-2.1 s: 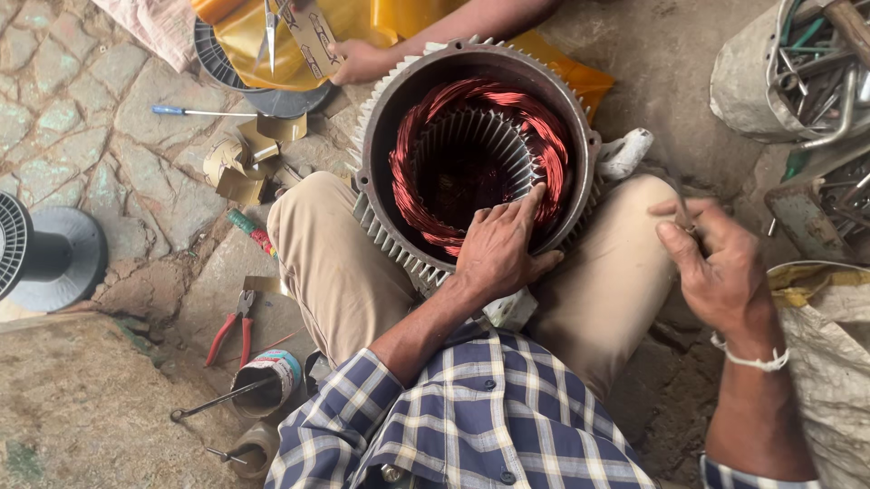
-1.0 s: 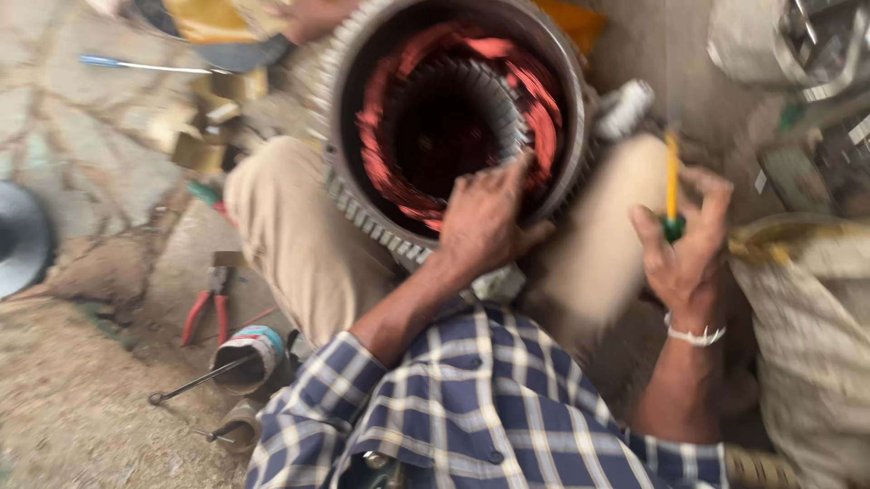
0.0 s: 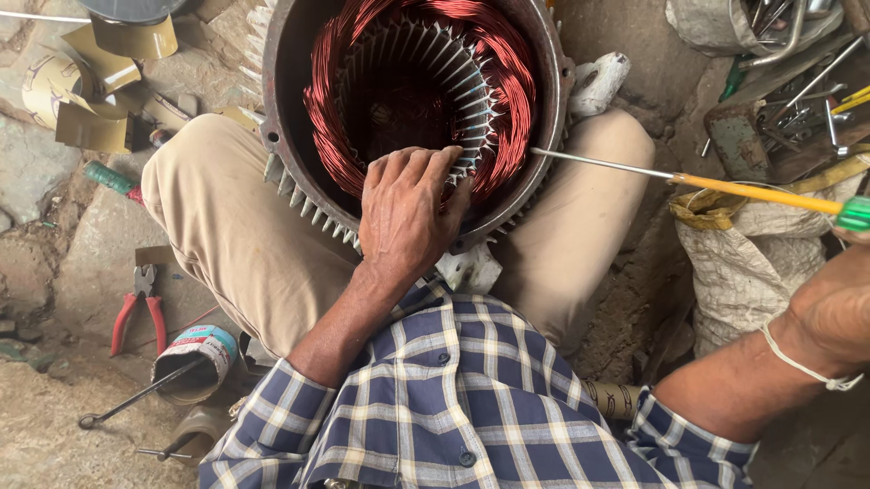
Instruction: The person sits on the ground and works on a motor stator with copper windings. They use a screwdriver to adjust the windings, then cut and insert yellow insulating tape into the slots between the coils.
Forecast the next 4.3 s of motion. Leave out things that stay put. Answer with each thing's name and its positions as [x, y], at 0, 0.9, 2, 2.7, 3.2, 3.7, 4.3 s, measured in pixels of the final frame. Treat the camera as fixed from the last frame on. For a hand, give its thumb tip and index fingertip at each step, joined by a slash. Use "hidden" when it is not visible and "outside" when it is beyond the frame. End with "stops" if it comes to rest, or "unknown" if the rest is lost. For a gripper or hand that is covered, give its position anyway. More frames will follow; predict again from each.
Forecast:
green-handled screwdriver with yellow sleeve: [749, 171] [832, 173] [689, 243] [661, 209] [692, 187] [669, 195] [656, 195]
left hand: [471, 182]/[454, 146] [465, 163]/[453, 137] [463, 174]/[448, 145] [450, 166]/[439, 135] [455, 167]/[442, 140] [456, 175]/[440, 148] [450, 170]/[436, 144]

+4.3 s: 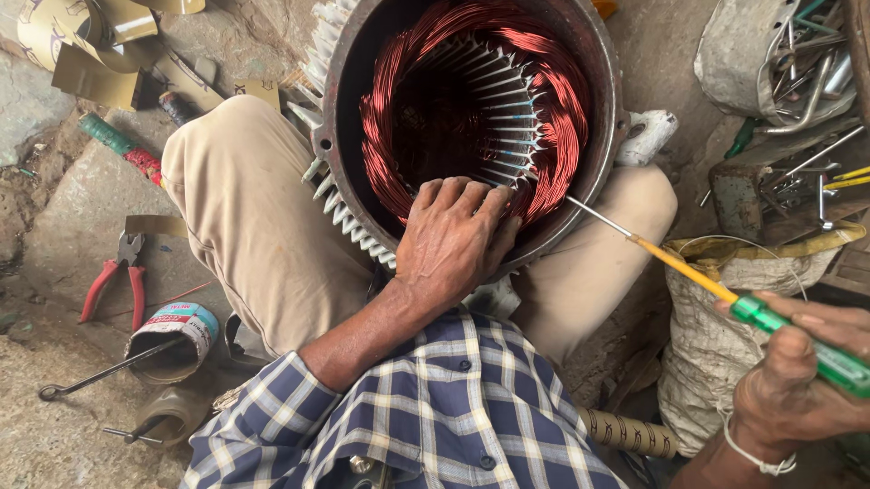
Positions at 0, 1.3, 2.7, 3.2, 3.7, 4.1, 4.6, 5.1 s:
green-handled screwdriver with yellow sleeve: [714, 288] [689, 213] [780, 288] hidden hidden hidden hidden hidden
left hand: [515, 220]/[503, 189] [525, 218]/[516, 193] [519, 199]/[509, 175] [496, 195]/[493, 176] [164, 278]/[196, 275] [255, 273]/[188, 272] [279, 267]/[163, 262] [273, 277]/[195, 259]
right hand: [784, 346]/[807, 319] [728, 222]/[758, 212] [779, 267]/[780, 266] [621, 246]/[635, 238] [591, 172]/[642, 122] [436, 166]/[446, 129] [428, 180]/[432, 153] [428, 183]/[431, 158]

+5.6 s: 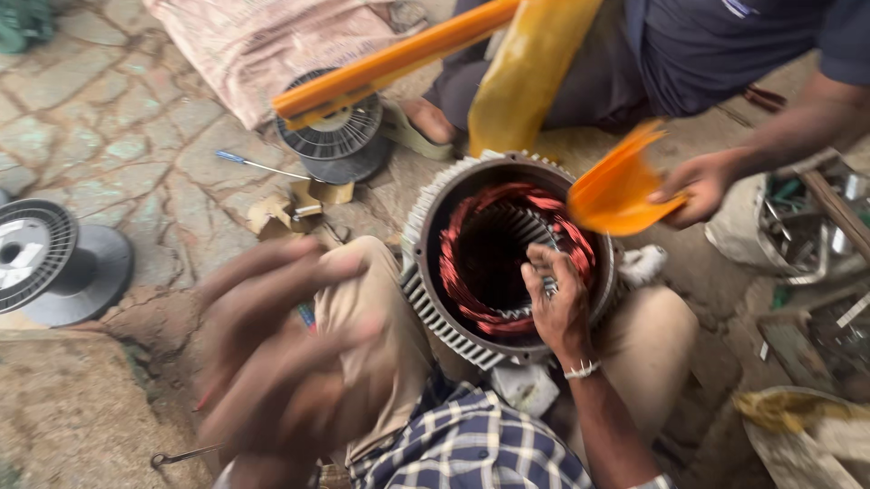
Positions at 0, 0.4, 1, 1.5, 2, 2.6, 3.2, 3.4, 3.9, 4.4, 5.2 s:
orange insulation sheet stack: [623, 190] [623, 190] [626, 278] [617, 278] [556, 250] [503, 270] [412, 271] [255, 313] [238, 340] stops
translucent yellow insulation sheet: hidden hidden hidden hidden [543, 270] [528, 260] [497, 287] [498, 279] [498, 253] [449, 292] [464, 305]
left hand: [398, 309]/[378, 302] [523, 331]/[514, 287] [613, 264]/[596, 234] [585, 265]/[593, 262] [514, 287]/[512, 261] [483, 295]/[468, 259] [408, 298]/[401, 272] [273, 329]/[258, 315] [266, 342]/[264, 331] [413, 304]/[423, 278] [424, 317]/[435, 296]
right hand: [528, 268]/[535, 252] [593, 298]/[575, 289] [655, 305]/[679, 296] [662, 311]/[673, 292] [516, 315]/[541, 272] [529, 295]/[533, 289] [517, 296]/[515, 299] [528, 289]/[525, 283] [517, 280]/[509, 270] [501, 284]/[512, 246] [510, 294]/[505, 281]

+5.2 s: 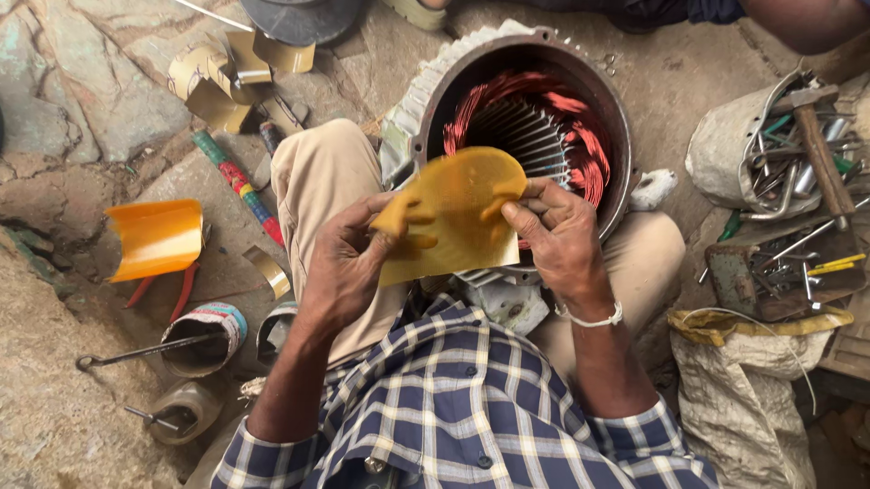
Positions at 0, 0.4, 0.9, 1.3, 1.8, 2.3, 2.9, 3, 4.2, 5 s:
translucent yellow insulation sheet: [451, 215] [463, 244] [448, 283] [435, 259] [434, 256] [436, 255] [456, 233] [454, 234] [442, 231] [426, 261]
left hand: [404, 226]/[417, 202] [394, 234]/[418, 228] [439, 288]/[444, 247] [432, 260]/[434, 230] [435, 256]/[434, 226] [436, 257]/[435, 223] [444, 275]/[446, 230] [444, 274]/[446, 230] [419, 227]/[428, 219] [429, 280]/[417, 255]
right hand: [506, 205]/[501, 189] [530, 210]/[518, 203] [471, 237]/[460, 238] [477, 219]/[474, 203] [471, 222]/[482, 215] [472, 224]/[484, 214] [503, 198]/[514, 186] [502, 199]/[514, 187] [464, 225]/[460, 217] [439, 248]/[432, 233]

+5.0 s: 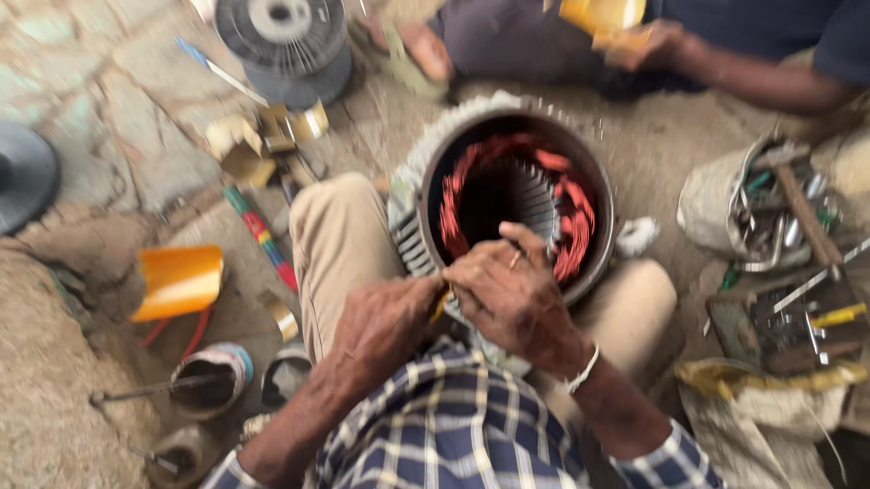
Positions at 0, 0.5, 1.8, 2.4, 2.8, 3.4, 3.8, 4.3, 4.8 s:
translucent yellow insulation sheet: [443, 299] [457, 268] [433, 303] [451, 300] [449, 294] [446, 303] [443, 294] [442, 318] [434, 296]
left hand: [444, 318]/[435, 295] [413, 301]/[423, 288] [420, 311]/[415, 276] [425, 309]/[432, 302] [431, 308]/[437, 296] [434, 321]/[437, 298] [417, 317]/[420, 311] [424, 314]/[422, 295] [354, 298]/[348, 286]
right hand: [456, 287]/[451, 273] [519, 243]/[518, 226] [460, 294]/[448, 280] [447, 312]/[436, 291] [464, 286]/[461, 275] [449, 305]/[442, 292] [491, 246]/[492, 233] [445, 302]/[437, 288] [460, 288]/[453, 273]

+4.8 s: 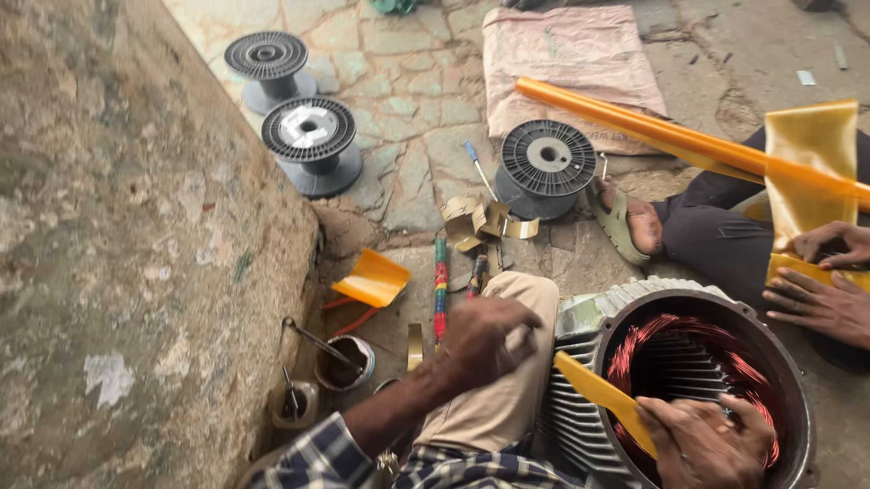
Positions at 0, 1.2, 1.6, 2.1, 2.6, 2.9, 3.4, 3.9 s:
translucent yellow insulation sheet: [605, 398] [690, 378] [625, 379] [612, 382] [626, 364] [638, 355] [635, 358] [588, 381]
curled tan printed paper strip: [464, 234] [464, 234] [464, 234] [479, 202] [431, 267] [419, 251] [393, 253] [551, 284]
left hand: [547, 348]/[551, 336] [604, 382]/[605, 375] [469, 250]/[464, 242] [480, 233]/[483, 223] [427, 271]/[419, 253] [405, 246]/[403, 250] [375, 235]/[374, 241] [517, 274]/[520, 272]
right hand: [634, 411]/[639, 395] [708, 365]/[709, 375] [622, 375]/[630, 369] [613, 381]/[615, 376] [623, 366]/[622, 359] [628, 358]/[631, 352] [625, 361]/[627, 353] [577, 387]/[585, 363]

